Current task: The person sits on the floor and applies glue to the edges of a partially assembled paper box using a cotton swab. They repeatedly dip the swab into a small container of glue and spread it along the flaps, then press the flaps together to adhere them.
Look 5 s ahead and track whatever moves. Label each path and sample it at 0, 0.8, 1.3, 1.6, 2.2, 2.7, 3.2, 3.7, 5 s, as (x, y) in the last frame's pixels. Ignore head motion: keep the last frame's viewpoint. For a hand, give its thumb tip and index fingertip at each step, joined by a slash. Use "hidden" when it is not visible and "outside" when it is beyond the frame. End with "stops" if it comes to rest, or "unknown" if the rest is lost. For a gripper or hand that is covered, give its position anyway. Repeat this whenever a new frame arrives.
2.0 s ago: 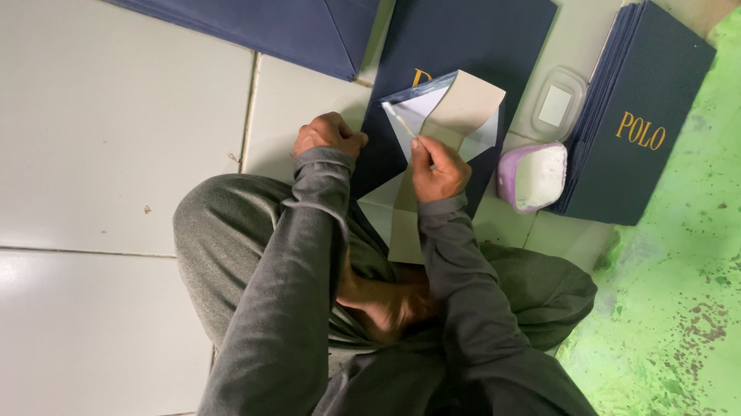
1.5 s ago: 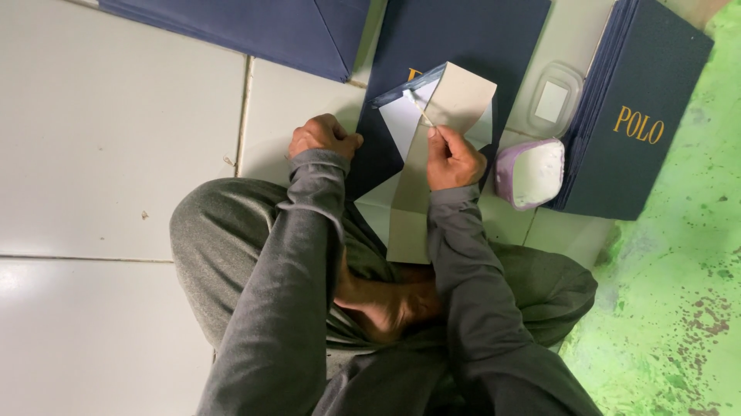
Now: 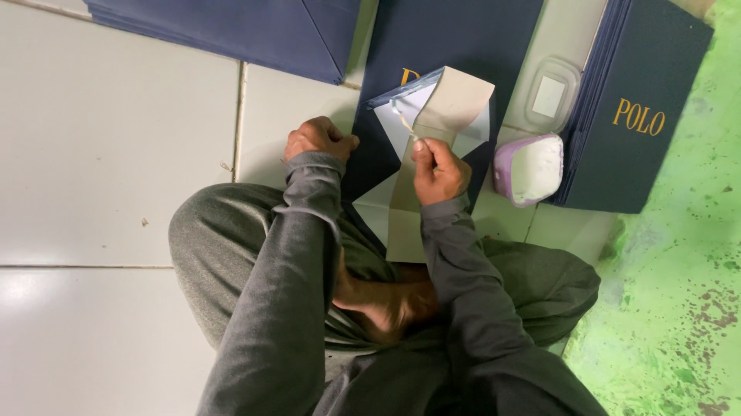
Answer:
glue swab with a blue-white tip: (406, 121) (415, 108) (405, 112) (418, 112) (403, 111) (418, 113) (411, 112) (426, 115) (413, 122)
right hand: (421, 142)/(417, 146) (427, 130)/(426, 129) (418, 129)/(420, 128) (432, 131)/(428, 130) (417, 129)/(418, 129) (430, 134)/(428, 133) (423, 130)/(424, 129) (436, 133)/(434, 133) (423, 137)/(424, 135)

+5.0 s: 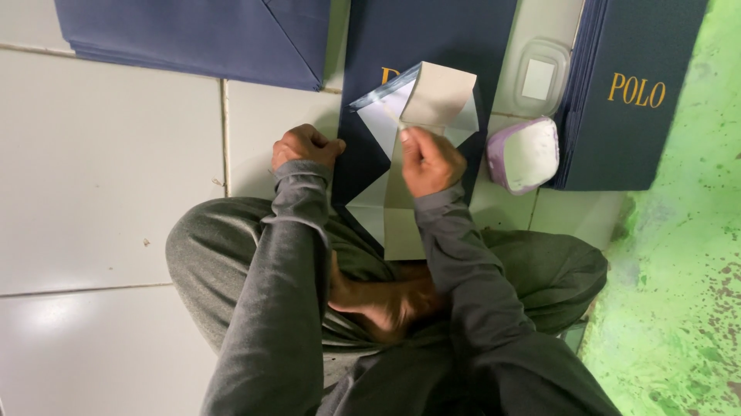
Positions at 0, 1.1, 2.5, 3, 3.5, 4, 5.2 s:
glue swab with a blue-white tip: (393, 117) (429, 95) (403, 91) (433, 100) (431, 111) (550, 145) (441, 122)
left hand: (343, 147)/(327, 149) (332, 148)/(316, 150) (330, 148)/(314, 150) (330, 145)/(312, 147) (329, 147)/(313, 148) (295, 139)/(269, 123) (362, 178)/(285, 139)
right hand: (404, 131)/(405, 129) (437, 115)/(437, 116) (417, 109)/(415, 109) (440, 125)/(433, 129) (432, 136)/(424, 137) (546, 170)/(538, 167) (441, 139)/(441, 136)

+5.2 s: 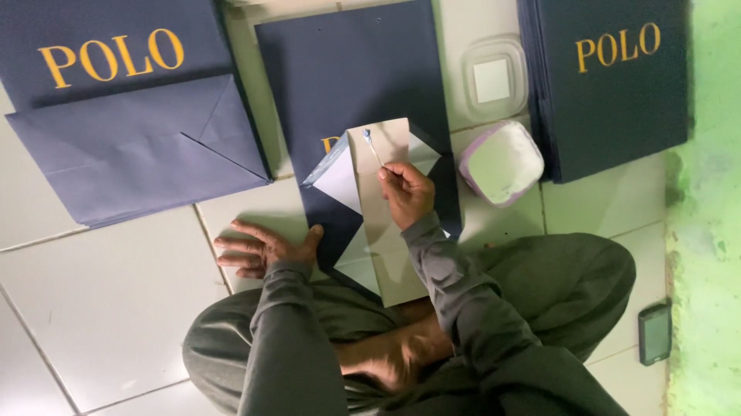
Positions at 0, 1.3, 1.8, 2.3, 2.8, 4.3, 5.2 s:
glue swab with a blue-white tip: (375, 154) (381, 137) (386, 136) (362, 140) (368, 137) (383, 135) (390, 133)
right hand: (380, 171)/(382, 166) (391, 153)/(389, 155) (394, 156)/(391, 156) (374, 157)/(373, 155) (375, 153)/(375, 157) (389, 153)/(388, 156) (402, 153)/(400, 153)

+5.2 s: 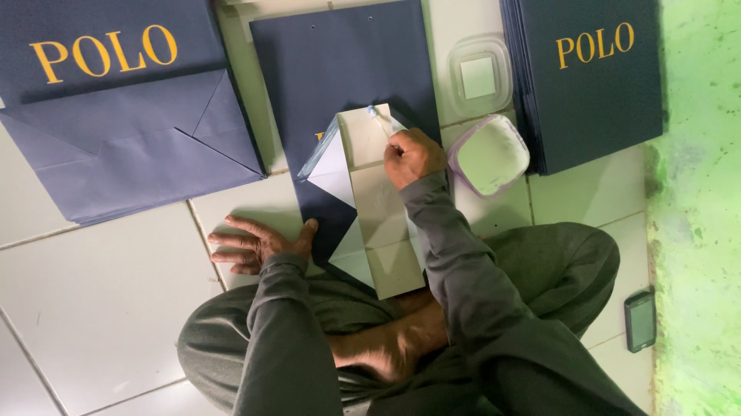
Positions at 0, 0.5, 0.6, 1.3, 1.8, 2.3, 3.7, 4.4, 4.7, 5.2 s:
glue swab with a blue-white tip: (382, 127) (378, 125) (374, 127) (388, 125) (388, 126) (388, 127) (378, 133) (357, 138) (377, 134) (378, 133)
right hand: (394, 147)/(393, 147) (387, 148)/(385, 149) (383, 149)/(381, 150) (392, 144)/(392, 143) (388, 147)/(390, 145) (393, 145)/(392, 149) (387, 147)/(386, 147) (362, 155)/(362, 152) (381, 152)/(383, 150) (376, 151)/(378, 151)

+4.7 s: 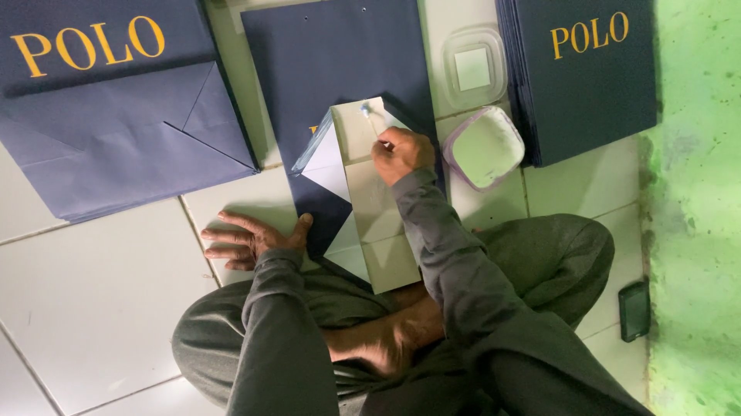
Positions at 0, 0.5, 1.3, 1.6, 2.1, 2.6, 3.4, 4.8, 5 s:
glue swab with a blue-white tip: (373, 126) (374, 126) (380, 120) (364, 119) (346, 124) (355, 130) (349, 125) (478, 152) (477, 153)
left hand: (309, 219)/(219, 214) (309, 220)/(220, 215) (308, 219)/(220, 215) (307, 219)/(220, 215) (308, 218)/(219, 215) (307, 219)/(219, 215) (309, 219)/(219, 215) (286, 220)/(191, 221) (286, 218)/(191, 220)
right hand: (378, 145)/(379, 143) (373, 144)/(375, 144) (382, 137)/(382, 138) (370, 137)/(369, 138) (353, 138)/(352, 141) (362, 143)/(362, 144) (355, 141)/(354, 143) (489, 162)/(489, 171) (488, 161)/(489, 171)

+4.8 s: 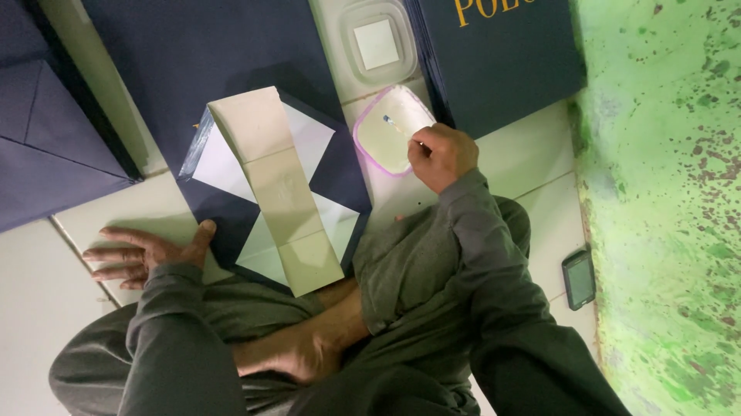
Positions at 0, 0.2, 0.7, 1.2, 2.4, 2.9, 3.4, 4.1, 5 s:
glue swab with a blue-white tip: (403, 132) (403, 133) (398, 138) (400, 140) (415, 142) (397, 139) (391, 144) (409, 140) (391, 147)
right hand: (414, 141)/(417, 150) (415, 140)/(417, 151) (412, 144)/(414, 157) (412, 147)/(412, 154) (425, 153)/(425, 150) (414, 150)/(416, 154) (406, 151)/(409, 157) (422, 151)/(420, 152) (402, 152)/(408, 160)

